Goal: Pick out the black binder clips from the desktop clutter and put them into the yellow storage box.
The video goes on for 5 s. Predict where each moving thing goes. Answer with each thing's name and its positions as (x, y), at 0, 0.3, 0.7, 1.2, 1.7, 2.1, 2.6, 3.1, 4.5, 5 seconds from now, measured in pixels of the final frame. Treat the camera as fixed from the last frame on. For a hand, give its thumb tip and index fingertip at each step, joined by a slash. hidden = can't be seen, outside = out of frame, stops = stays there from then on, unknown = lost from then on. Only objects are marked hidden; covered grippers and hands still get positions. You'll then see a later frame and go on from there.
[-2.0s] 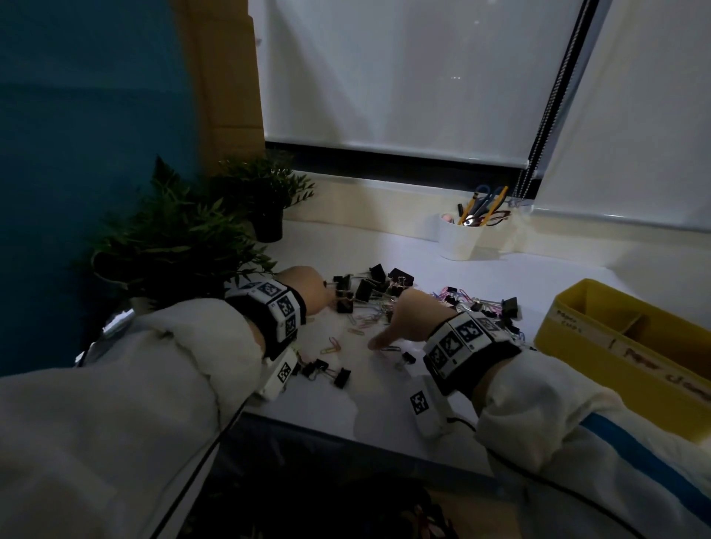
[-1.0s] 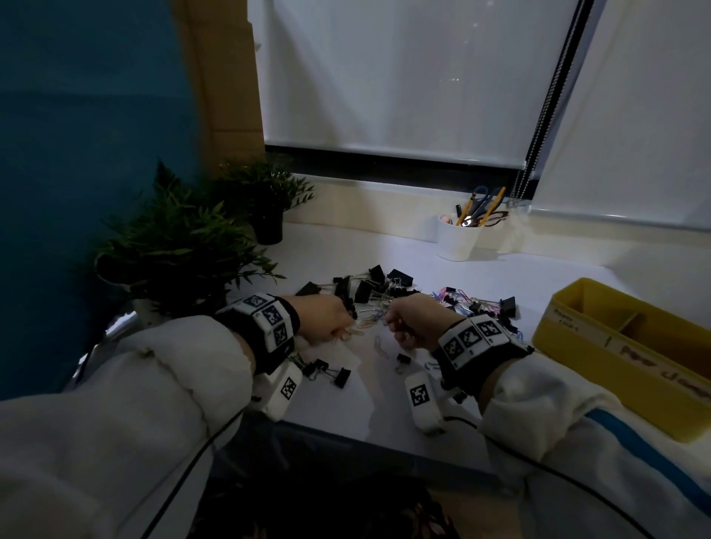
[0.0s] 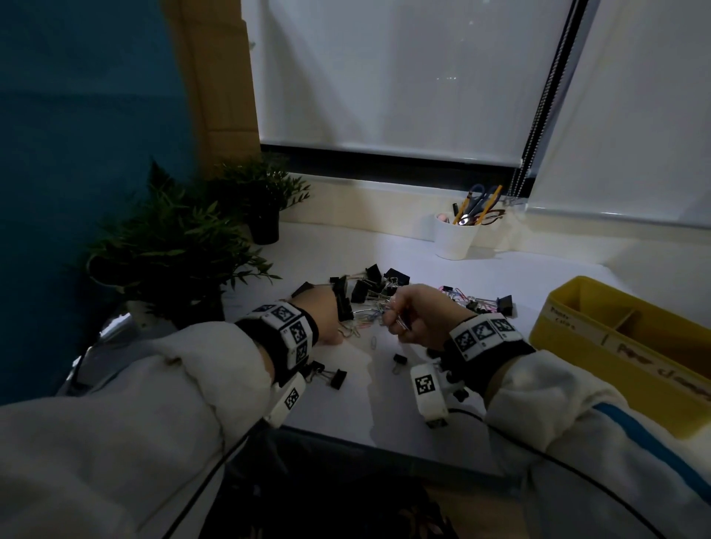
left hand: (342, 339)/(326, 329) (340, 333)/(326, 333) (347, 316)/(347, 329) (364, 327)/(357, 321) (322, 306)/(339, 300) (345, 315)/(349, 294) (357, 319)/(337, 306) (361, 328)/(340, 319) (371, 332)/(374, 322) (365, 316)/(367, 316)
right hand: (396, 315)/(402, 303) (368, 341)/(394, 333) (372, 344)/(389, 340) (370, 348)/(381, 340) (400, 313)/(409, 304) (383, 325)/(388, 315) (386, 329)/(398, 327) (390, 308)/(418, 303) (425, 307)/(415, 306) (405, 317)/(381, 308)

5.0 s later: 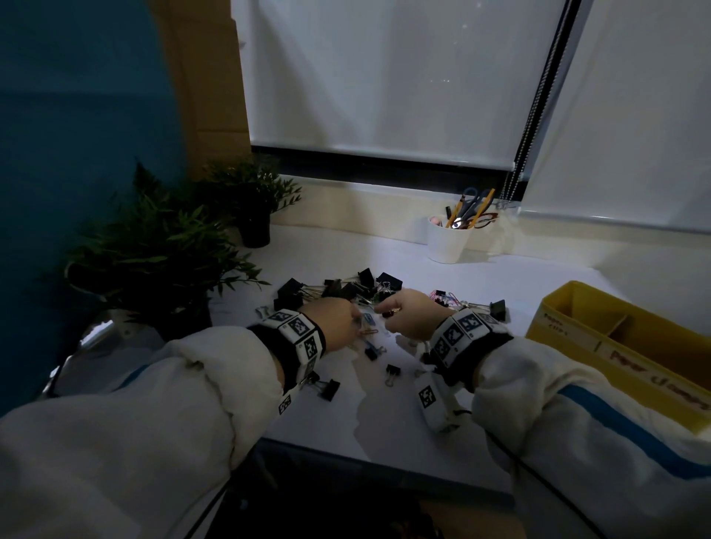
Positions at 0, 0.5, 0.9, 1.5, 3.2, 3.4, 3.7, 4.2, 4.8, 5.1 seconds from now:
bunch of colored paper clips: (368, 322) (366, 338) (366, 338) (371, 331) hidden hidden hidden hidden hidden hidden
left hand: (356, 322)/(359, 323) (344, 354)/(328, 320) (361, 349)/(356, 322) (374, 330)/(368, 326) (585, 285)/(584, 297) (567, 282)/(578, 273) (502, 328)/(505, 303) (488, 339)/(484, 329) (435, 296)/(449, 296) (464, 318)/(467, 305)
right hand: (397, 324)/(373, 315) (396, 330)/(391, 326) (385, 345)/(384, 330) (383, 331)/(371, 328) (600, 302)/(587, 306) (608, 309)/(577, 291) (580, 301)/(565, 298) (526, 345)/(526, 348) (494, 312)/(482, 309) (487, 316)/(489, 301)

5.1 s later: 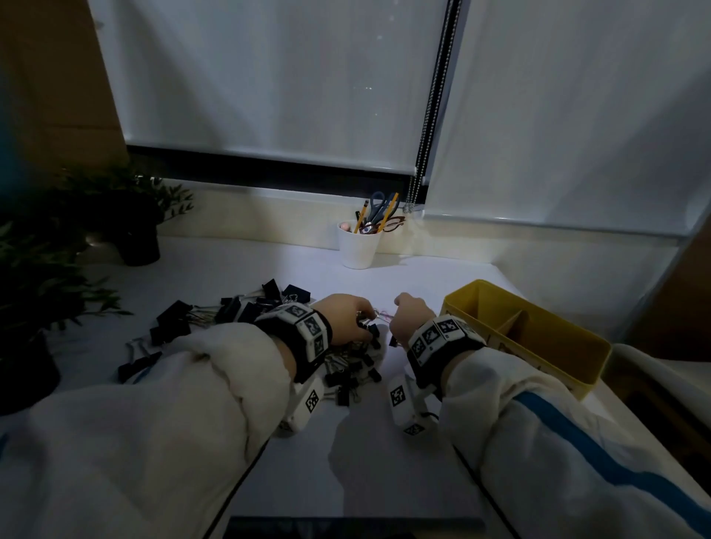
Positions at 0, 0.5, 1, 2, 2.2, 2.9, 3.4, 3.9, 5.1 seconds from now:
left hand: (369, 328)/(373, 313) (371, 334)/(357, 329) (289, 299)/(279, 308) (306, 357)/(312, 335) (307, 334)/(310, 327) (265, 305)/(250, 279) (313, 348)/(316, 347) (272, 322)/(284, 320) (300, 328)/(307, 330)
right hand: (395, 321)/(397, 306) (385, 310)/(397, 313) (340, 303)/(331, 308) (328, 316)/(328, 308) (338, 350)/(343, 344) (360, 326)/(346, 329) (357, 341)/(342, 347) (343, 339)/(309, 340) (323, 336)/(315, 332)

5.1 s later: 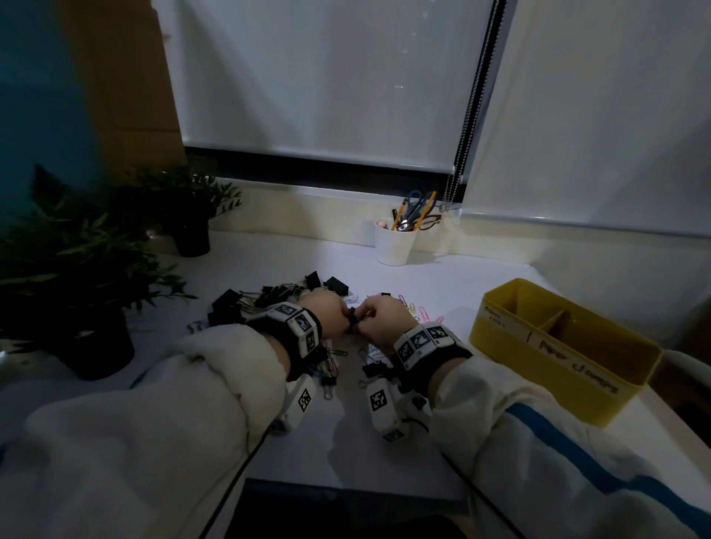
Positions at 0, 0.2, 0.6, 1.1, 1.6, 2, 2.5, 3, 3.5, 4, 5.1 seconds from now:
cluster of black binder clips: hidden hidden hidden hidden hidden (384, 369) (387, 373) (389, 402) stops
left hand: (342, 319)/(347, 321) (345, 324)/(340, 331) (356, 308)/(358, 300) (326, 290)/(333, 289) (300, 296)/(314, 291) (349, 331)/(353, 320) (375, 357)/(356, 318) (388, 375)/(370, 324) (382, 358)/(374, 325) (384, 357)/(380, 330) (382, 346)/(387, 342)
right hand: (363, 327)/(355, 324) (366, 329)/(359, 326) (366, 321)/(366, 311) (381, 324)/(366, 314) (350, 329)/(330, 324) (403, 321)/(384, 321) (415, 368)/(415, 343) (409, 373)/(404, 335) (409, 369)/(406, 337) (399, 353)/(391, 332) (405, 348)/(395, 341)

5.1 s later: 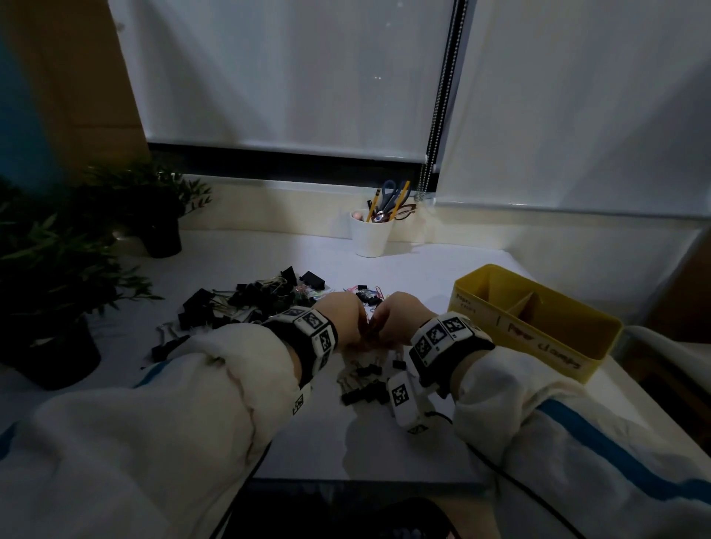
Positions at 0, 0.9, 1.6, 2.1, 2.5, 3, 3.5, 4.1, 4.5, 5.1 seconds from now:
bunch of colored paper clips: (369, 329) (492, 268) hidden hidden hidden hidden hidden hidden hidden hidden
left hand: (358, 337)/(363, 333) (481, 282)/(479, 287) (425, 315)/(430, 303) (386, 332)/(383, 327) (335, 325)/(335, 319) (354, 355)/(346, 344) (372, 337)/(377, 331) (375, 337)/(373, 334) (352, 299)/(352, 310) (371, 316)/(364, 307)
right hand: (381, 337)/(371, 331) (493, 282)/(496, 278) (456, 279)/(442, 275) (429, 335)/(425, 334) (431, 345)/(426, 338) (391, 346)/(392, 336) (379, 342)/(393, 335) (400, 318)/(397, 314) (413, 309)/(404, 307) (397, 292)/(400, 301)

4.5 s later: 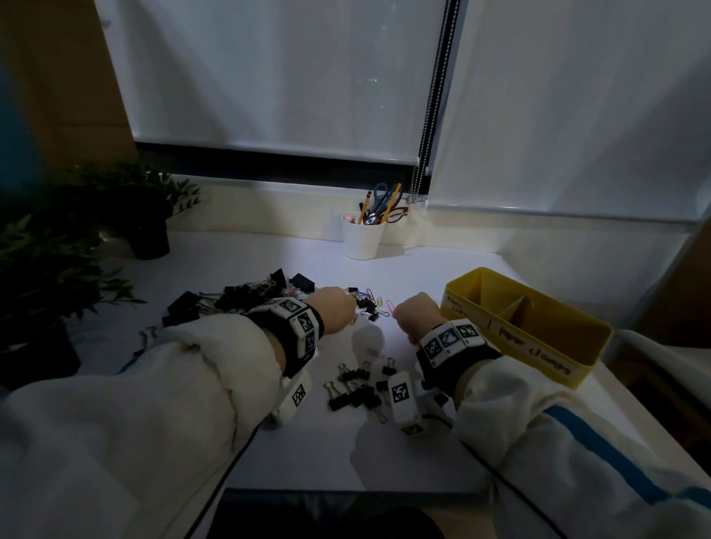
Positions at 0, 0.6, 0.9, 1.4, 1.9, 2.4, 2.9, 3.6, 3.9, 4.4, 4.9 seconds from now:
red paper clip: hidden hidden hidden hidden hidden hidden (366, 275) (458, 262) hidden hidden hidden
left hand: (341, 304)/(342, 314) (361, 320)/(353, 311) (358, 319)/(353, 314) (329, 279)/(325, 282) (331, 280)/(331, 281) (349, 300)/(337, 299) (368, 269)/(350, 285) (450, 250)/(463, 258) (482, 253)/(489, 259) (434, 273)/(453, 278) (381, 337)/(375, 330)
right hand: (403, 313)/(395, 312) (388, 296)/(390, 305) (402, 303)/(397, 299) (380, 290)/(379, 292) (363, 297)/(373, 295) (373, 309)/(381, 308) (393, 265)/(389, 271) (490, 255)/(470, 271) (506, 290)/(486, 289) (468, 296)/(478, 319) (415, 291)/(408, 290)

